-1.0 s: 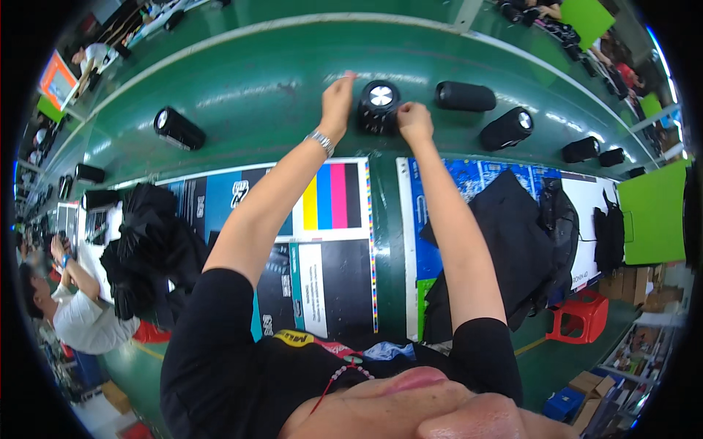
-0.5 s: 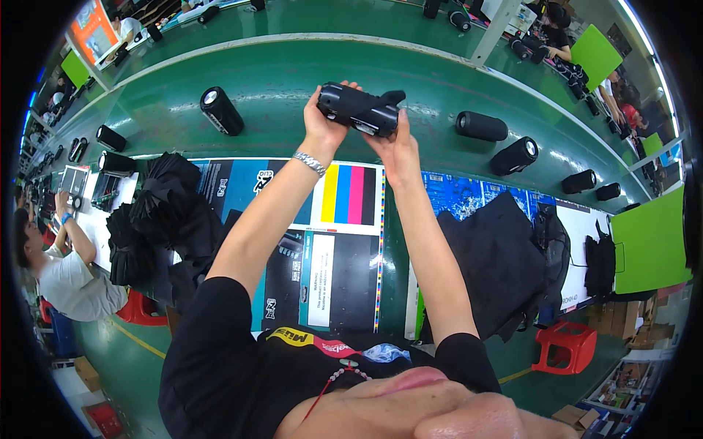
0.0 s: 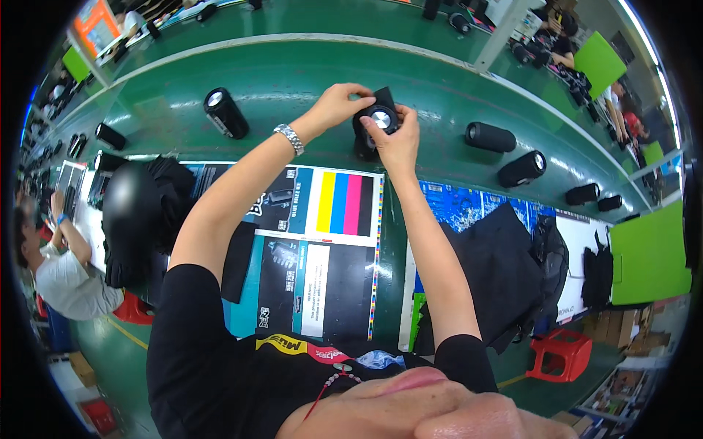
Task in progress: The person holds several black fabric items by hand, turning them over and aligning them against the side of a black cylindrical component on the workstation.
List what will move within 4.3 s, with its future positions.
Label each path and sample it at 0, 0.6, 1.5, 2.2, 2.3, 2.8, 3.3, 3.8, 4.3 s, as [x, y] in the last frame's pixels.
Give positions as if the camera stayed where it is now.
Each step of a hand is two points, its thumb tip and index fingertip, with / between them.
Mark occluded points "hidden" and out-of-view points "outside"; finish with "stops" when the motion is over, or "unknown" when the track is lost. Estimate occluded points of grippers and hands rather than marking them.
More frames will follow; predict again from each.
black cylindrical speaker: [375, 130] [387, 130] [412, 130] [424, 130] [420, 129] [417, 140] [417, 144] [425, 143] [442, 149]
black fabric sleeve: [380, 108] [395, 114] [414, 124] [425, 133] [420, 133] [416, 145] [415, 152] [424, 152] [439, 154]
left hand: [368, 97]/[367, 93] [400, 111]/[400, 107] [377, 71]/[411, 91] [415, 83]/[431, 105] [413, 78]/[435, 105] [410, 88]/[431, 115] [417, 118]/[423, 125] [417, 127]/[416, 129] [341, 151]/[346, 147]
right hand: [362, 119]/[394, 108] [385, 111]/[389, 116] [475, 107]/[444, 102] [447, 117]/[424, 109] [448, 116]/[422, 111] [443, 106]/[420, 108] [433, 121]/[421, 120] [442, 126]/[438, 127] [450, 137]/[471, 128]

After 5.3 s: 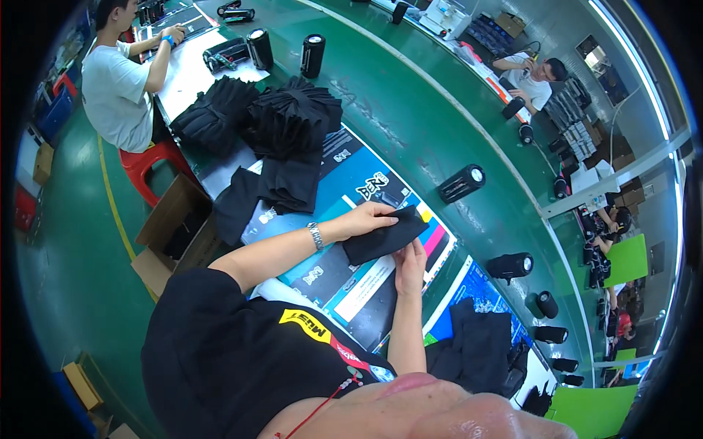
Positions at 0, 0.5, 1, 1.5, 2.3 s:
black fabric sleeve: [384, 236] [377, 238] [383, 236] [477, 211] [471, 193]
left hand: [397, 220]/[402, 217] [390, 227]/[399, 222] [394, 205]/[398, 217] [478, 190]/[478, 187] [457, 180]/[459, 183]
right hand: [407, 236]/[404, 226] [394, 237]/[396, 231] [405, 234]/[405, 230] [491, 212]/[493, 209] [479, 201]/[475, 198]

